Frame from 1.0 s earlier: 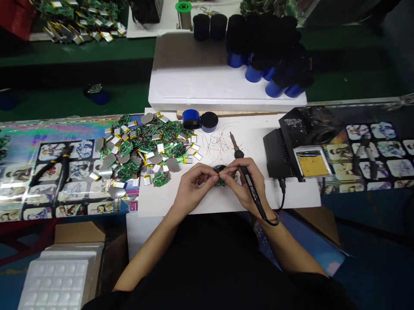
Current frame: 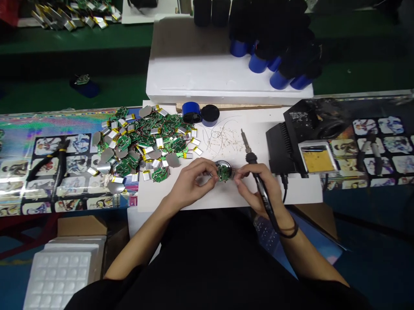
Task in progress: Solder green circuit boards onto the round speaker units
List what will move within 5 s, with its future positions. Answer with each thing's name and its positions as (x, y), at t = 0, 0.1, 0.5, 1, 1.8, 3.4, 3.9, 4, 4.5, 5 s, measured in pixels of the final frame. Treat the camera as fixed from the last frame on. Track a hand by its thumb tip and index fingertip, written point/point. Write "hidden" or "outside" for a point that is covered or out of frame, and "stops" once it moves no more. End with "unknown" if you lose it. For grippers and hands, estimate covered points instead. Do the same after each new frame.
black soldering iron: (257, 176) (268, 174) (288, 180) (268, 187) (264, 186) (283, 182) (246, 179) (246, 176) (248, 171) (262, 175)
left hand: (217, 178)/(218, 179) (216, 178)/(218, 180) (212, 177)/(217, 179) (211, 177)/(216, 180) (212, 177)/(216, 180) (211, 177)/(215, 180) (213, 177)/(216, 180) (215, 177)/(216, 179) (221, 175)/(222, 176) (224, 173)/(222, 176)
right hand: (238, 180)/(238, 172) (259, 178)/(253, 167) (277, 172)/(275, 170) (254, 185)/(257, 183) (249, 178)/(253, 183) (268, 172)/(271, 175) (223, 187)/(228, 176) (225, 182)/(226, 173) (231, 178)/(228, 170) (242, 180)/(240, 174)

